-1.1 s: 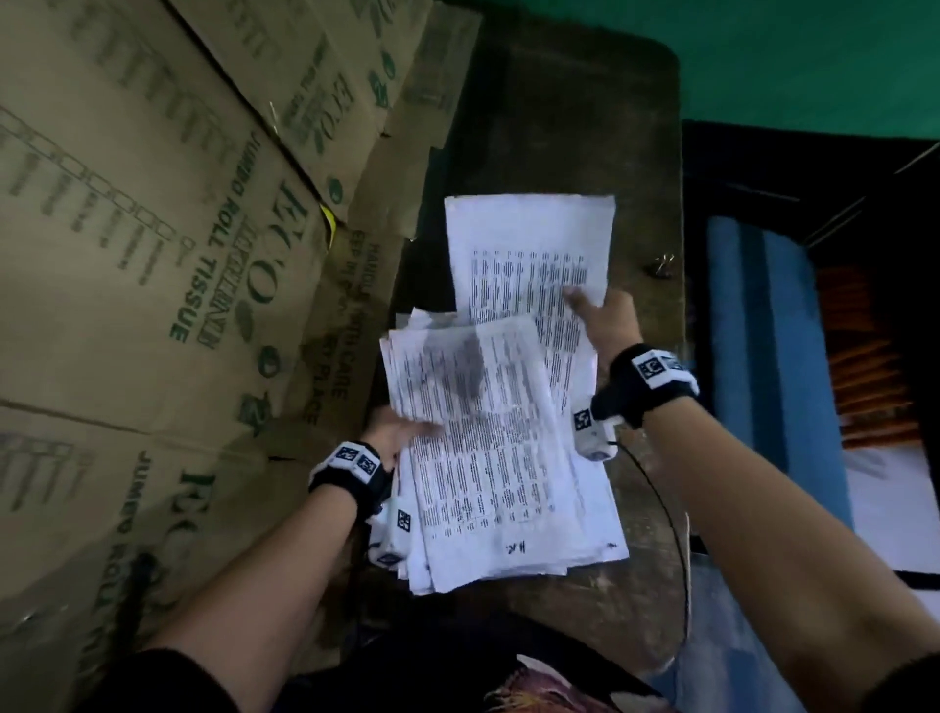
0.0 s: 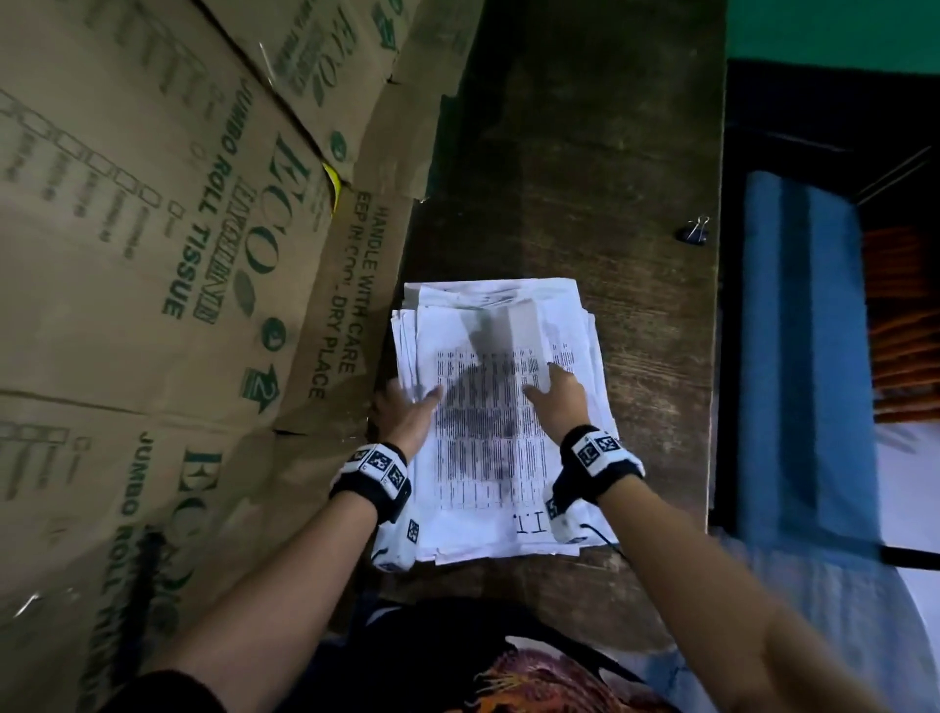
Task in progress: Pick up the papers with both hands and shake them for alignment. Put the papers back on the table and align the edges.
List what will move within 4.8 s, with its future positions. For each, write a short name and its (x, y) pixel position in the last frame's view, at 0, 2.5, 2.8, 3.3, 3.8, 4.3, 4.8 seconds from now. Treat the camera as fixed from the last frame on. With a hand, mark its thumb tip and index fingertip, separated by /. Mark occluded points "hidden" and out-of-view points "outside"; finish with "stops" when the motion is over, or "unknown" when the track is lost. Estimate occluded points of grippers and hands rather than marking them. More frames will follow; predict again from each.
stack of printed white papers: (496, 419) (598, 278) (595, 284) (583, 304) (594, 311) (600, 316) (590, 317)
left hand: (442, 378)/(398, 376) (504, 304)/(490, 303) (507, 311)/(498, 276) (511, 305)/(500, 279) (529, 332)/(498, 279) (532, 329)/(499, 281) (525, 339)/(519, 300)
right hand: (523, 385)/(540, 373) (650, 314)/(666, 305) (641, 342)/(665, 309) (651, 331)/(668, 311) (635, 377)/(655, 344) (659, 349)/(684, 308) (630, 365)/(650, 324)

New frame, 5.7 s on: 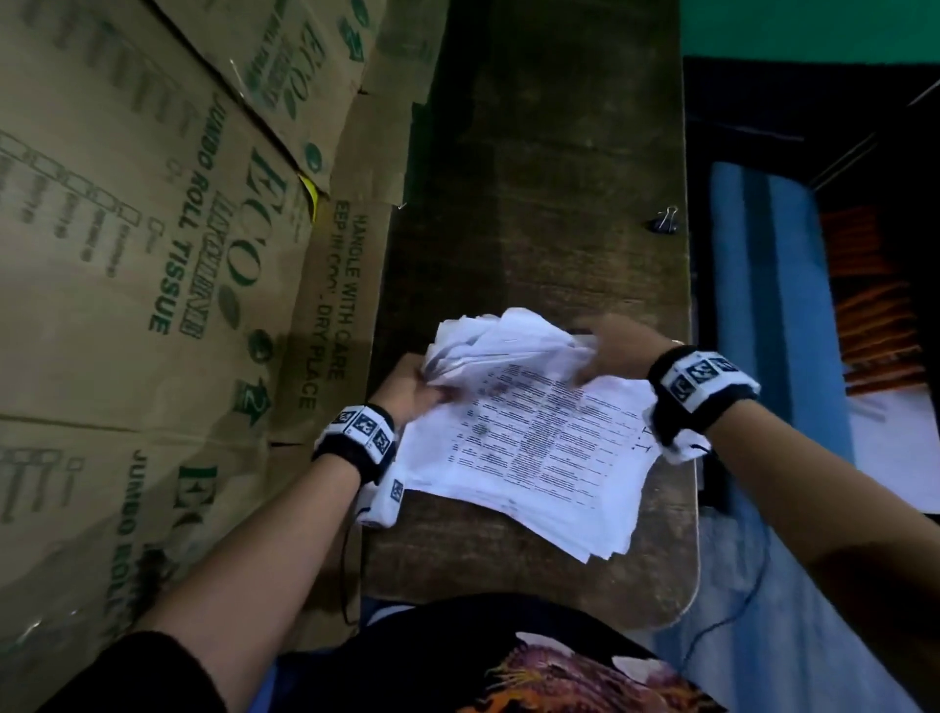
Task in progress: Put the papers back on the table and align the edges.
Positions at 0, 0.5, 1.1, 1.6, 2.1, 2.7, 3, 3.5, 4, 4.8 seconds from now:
stack of printed white papers: (529, 429) (541, 412) (535, 346) (541, 337) (558, 309) (538, 369) (540, 305) (531, 341) (535, 318) (565, 402)
left hand: (469, 399)/(465, 371) (458, 396)/(448, 370) (446, 373)/(413, 338) (432, 358)/(411, 340) (434, 316)/(403, 301) (392, 362)/(367, 338) (422, 307)/(409, 292) (414, 353)/(398, 342) (440, 320)/(422, 305) (523, 406)/(515, 350)
right hand: (568, 390)/(568, 354) (624, 436)/(613, 421) (613, 374)/(625, 342) (650, 375)/(665, 345) (651, 366)/(659, 342) (653, 396)/(669, 390) (639, 341)/(645, 325) (632, 379)/(643, 347) (622, 339)/(634, 311) (599, 328)/(595, 311)

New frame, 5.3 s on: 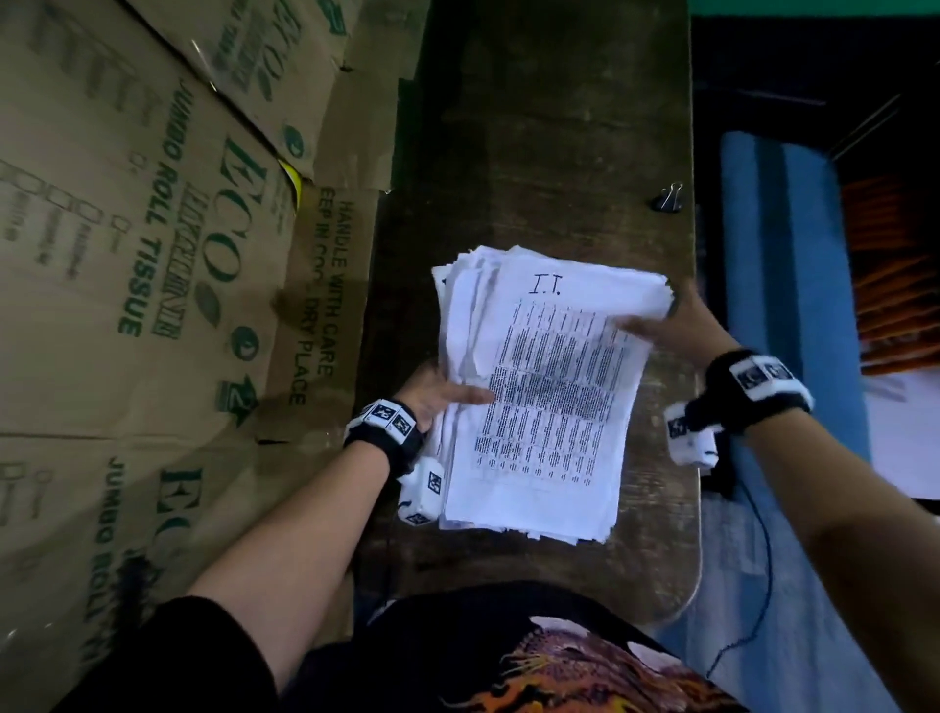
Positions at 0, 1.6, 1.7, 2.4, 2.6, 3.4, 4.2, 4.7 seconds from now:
stack of printed white papers: (543, 393) (579, 330) (575, 309) (584, 289) (573, 309) (572, 278) (547, 263) (548, 261)
left hand: (505, 398)/(487, 375) (468, 336)/(462, 275) (486, 328)/(479, 280) (497, 283)/(482, 249) (503, 336)/(488, 286) (503, 288)/(486, 267) (476, 275)/(467, 239) (463, 294)/(466, 253)
right hand: (614, 320)/(647, 291) (636, 346)/(656, 296) (629, 351)/(652, 296) (656, 298)/(673, 271) (634, 352)/(645, 301) (646, 283)/(652, 248) (621, 297)/(624, 259) (587, 318)/(595, 284)

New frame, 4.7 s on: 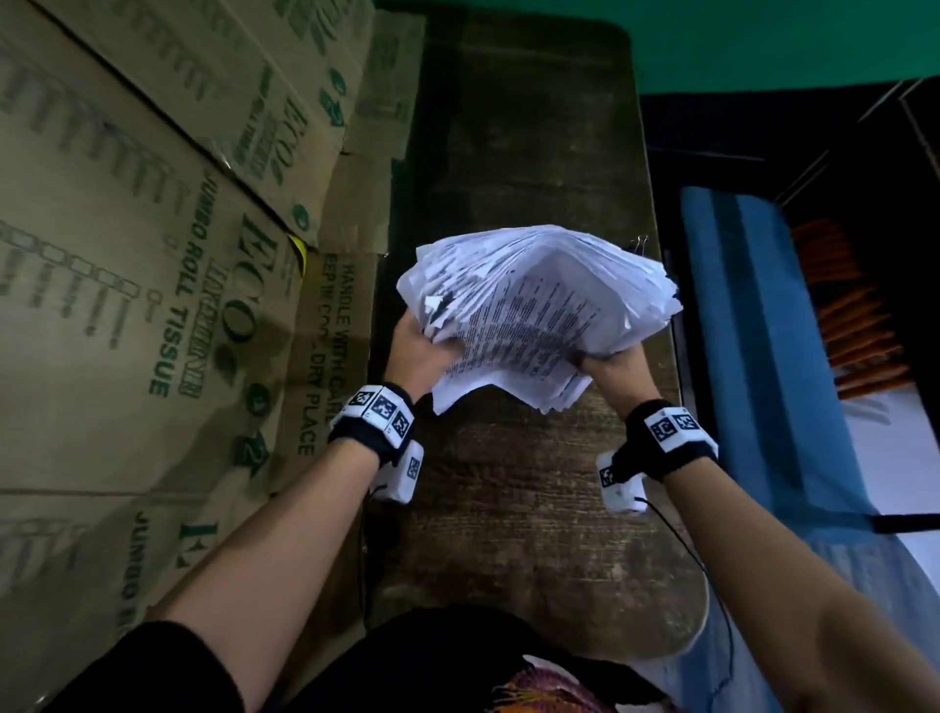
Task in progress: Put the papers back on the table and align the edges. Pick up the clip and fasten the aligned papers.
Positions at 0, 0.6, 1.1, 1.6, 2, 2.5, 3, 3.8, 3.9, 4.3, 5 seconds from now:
stack of printed white papers: (535, 309) (524, 401) (521, 414) (521, 413) (521, 411) (535, 395) (527, 412) (526, 436) (526, 439) (538, 441) (478, 403)
left hand: (462, 342)/(463, 306) (449, 428)/(454, 399) (442, 455)/(433, 442) (437, 457)/(433, 453) (437, 463)/(433, 457) (447, 468)/(450, 456) (440, 444)/(438, 446) (481, 450)/(454, 435) (490, 461)/(472, 442) (491, 451)/(452, 427) (434, 430)/(423, 405)
right hand: (574, 357)/(578, 327) (573, 399)/(583, 387) (565, 397)/(585, 389) (524, 474)/(478, 448) (521, 465)/(491, 458) (500, 436)/(500, 451) (487, 446)/(451, 421) (548, 430)/(578, 422) (559, 435)/(592, 416) (615, 416)/(622, 414) (593, 424)/(597, 429)

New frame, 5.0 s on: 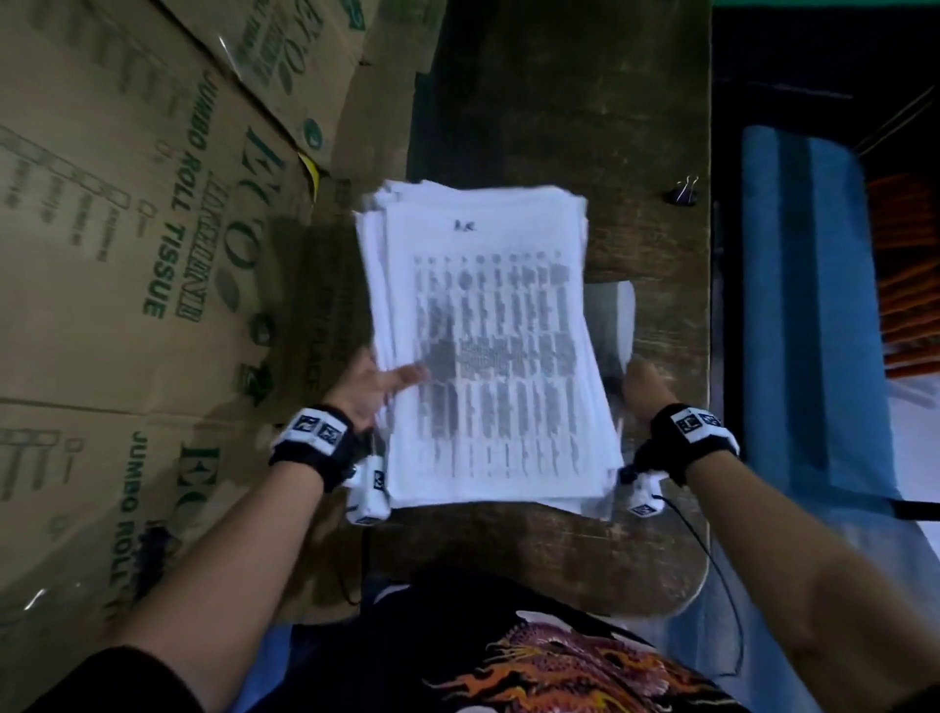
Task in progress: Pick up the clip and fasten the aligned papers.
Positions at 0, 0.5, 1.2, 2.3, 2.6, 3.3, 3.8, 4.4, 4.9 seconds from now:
stack of printed white papers: (488, 350) (531, 383) (537, 272) (536, 254) (543, 257) (543, 244) (549, 247) (529, 360) (518, 404)
left hand: (437, 374)/(428, 347) (479, 378)/(455, 354) (480, 299)/(462, 286) (471, 251)/(455, 219) (461, 276)/(436, 219) (475, 251)/(456, 225) (480, 292)/(462, 234) (456, 393)/(456, 356) (450, 466)/(442, 415)
right hand: (610, 382)/(613, 387) (563, 377)/(573, 367) (593, 313)/(603, 288) (605, 249)/(616, 215) (611, 275)/(632, 225) (599, 264)/(620, 218) (603, 285)/(622, 248) (576, 378)/(588, 359) (558, 399)/(570, 339)

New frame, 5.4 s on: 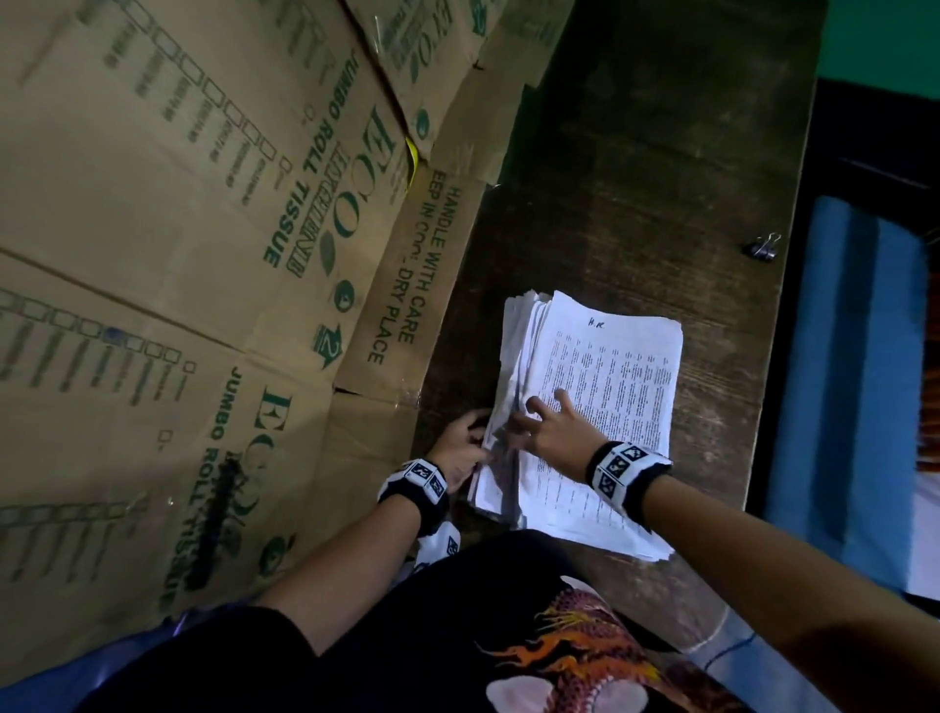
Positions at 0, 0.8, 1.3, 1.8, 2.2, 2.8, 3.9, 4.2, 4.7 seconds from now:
stack of printed white papers: (583, 423) (581, 427) (573, 427) (574, 433) (569, 428) (584, 410) (670, 259) (665, 265) (665, 275)
left hand: (495, 466)/(498, 419) (502, 455)/(506, 422) (517, 408)/(496, 398) (532, 408)/(500, 409) (553, 351)/(513, 347) (548, 375)/(518, 307) (619, 280)/(595, 226) (606, 273)/(593, 239) (583, 266)/(597, 207)
right hand: (563, 457)/(512, 444) (547, 439)/(496, 409) (611, 433)/(652, 436) (636, 447)/(662, 456) (627, 363)/(658, 372) (628, 386)/(639, 371) (706, 301)/(737, 253) (706, 296)/(740, 268) (754, 319)/(785, 248)

